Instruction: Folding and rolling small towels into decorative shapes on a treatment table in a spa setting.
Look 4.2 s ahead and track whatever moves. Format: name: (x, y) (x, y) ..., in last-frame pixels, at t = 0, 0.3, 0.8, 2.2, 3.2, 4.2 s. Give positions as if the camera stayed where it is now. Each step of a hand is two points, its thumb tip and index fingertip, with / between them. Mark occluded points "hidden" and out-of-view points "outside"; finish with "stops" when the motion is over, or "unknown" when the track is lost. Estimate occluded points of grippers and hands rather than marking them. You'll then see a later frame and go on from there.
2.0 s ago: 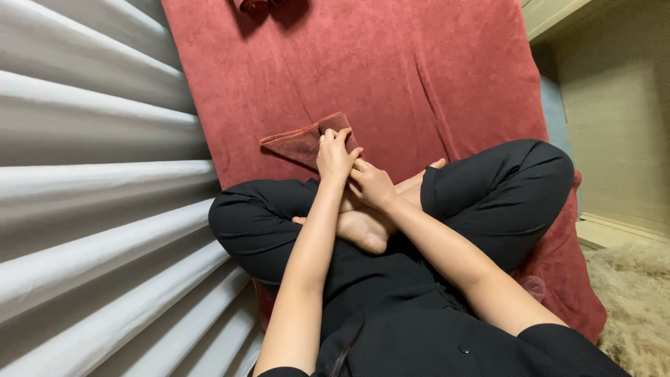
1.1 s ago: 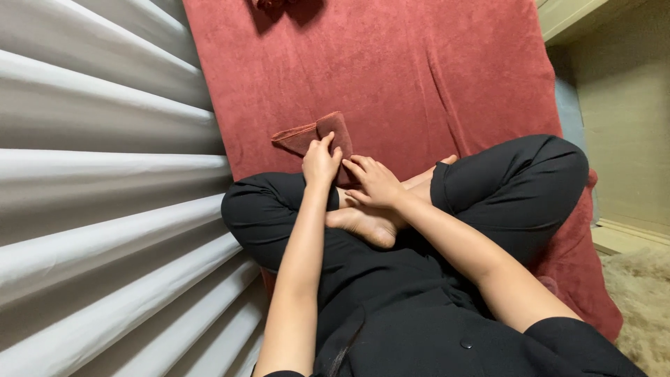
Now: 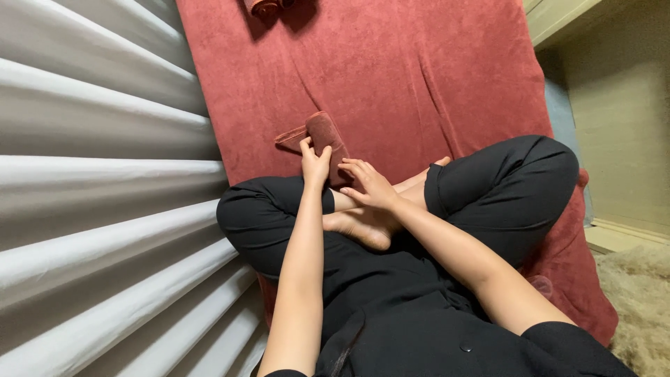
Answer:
small rust-red towel: (329, 148) (329, 146) (324, 147) (365, 159) (377, 182) (364, 174)
left hand: (329, 147)/(314, 138) (329, 147)/(313, 139) (322, 152)/(317, 135) (368, 180)/(346, 138) (384, 197)/(379, 170) (371, 191)/(373, 164)
right hand: (341, 192)/(338, 166) (341, 193)/(338, 167) (340, 194)/(338, 168) (381, 147)/(375, 111) (383, 152)/(377, 146) (368, 152)/(365, 149)

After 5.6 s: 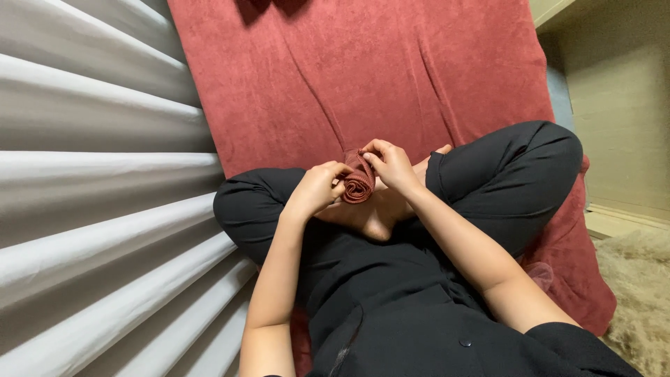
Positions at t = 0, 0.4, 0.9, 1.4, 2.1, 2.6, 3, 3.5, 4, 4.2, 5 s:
small rust-red towel: (357, 181) (359, 181) (355, 184) (361, 183) (356, 187) (358, 189) (362, 187) (364, 185) (365, 178) (364, 178) (369, 172)
left hand: (345, 183)/(352, 174) (351, 174)/(354, 170) (348, 177)/(352, 174) (353, 177)/(355, 175) (351, 187)/(357, 181) (357, 189)/(356, 186) (361, 185)/(363, 182) (362, 187)/(362, 185) (363, 180)/(362, 179) (358, 184)/(356, 180) (374, 181)/(368, 185)
right hand: (365, 155)/(363, 152) (362, 156)/(360, 154) (357, 170)/(355, 169) (360, 170)/(356, 167) (358, 168)/(358, 165) (356, 181)/(356, 180) (358, 185)/(360, 184) (365, 194)/(369, 182) (369, 182)/(371, 177) (367, 184)/(368, 177) (378, 179)/(380, 170)

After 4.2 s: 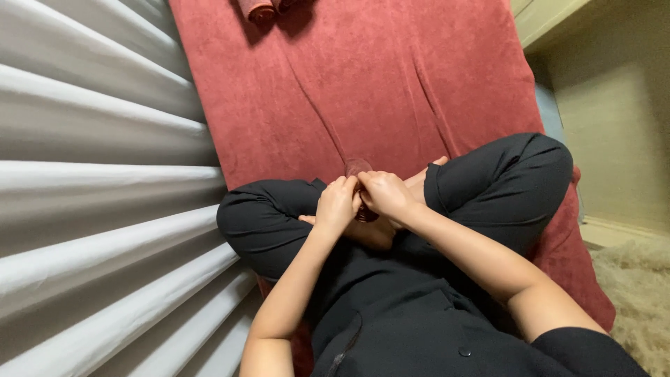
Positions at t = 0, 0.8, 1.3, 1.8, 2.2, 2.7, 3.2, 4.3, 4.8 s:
small rust-red towel: (362, 188) (367, 182) (369, 186) (369, 187) (369, 189) (371, 187) (368, 186) (361, 181) (366, 172)
left hand: (356, 194)/(354, 190) (371, 191)/(366, 195) (375, 194)/(368, 200) (375, 194)/(368, 197) (366, 187)/(358, 186) (373, 188)/(367, 190) (373, 192)/(367, 192) (360, 180)/(356, 163) (347, 183)/(341, 164)
right hand: (365, 194)/(366, 188) (376, 189)/(377, 180) (382, 194)/(382, 179) (382, 195)/(380, 186) (373, 186)/(372, 176) (376, 188)/(383, 182) (376, 193)/(376, 183) (367, 199)/(359, 167) (372, 181)/(378, 157)

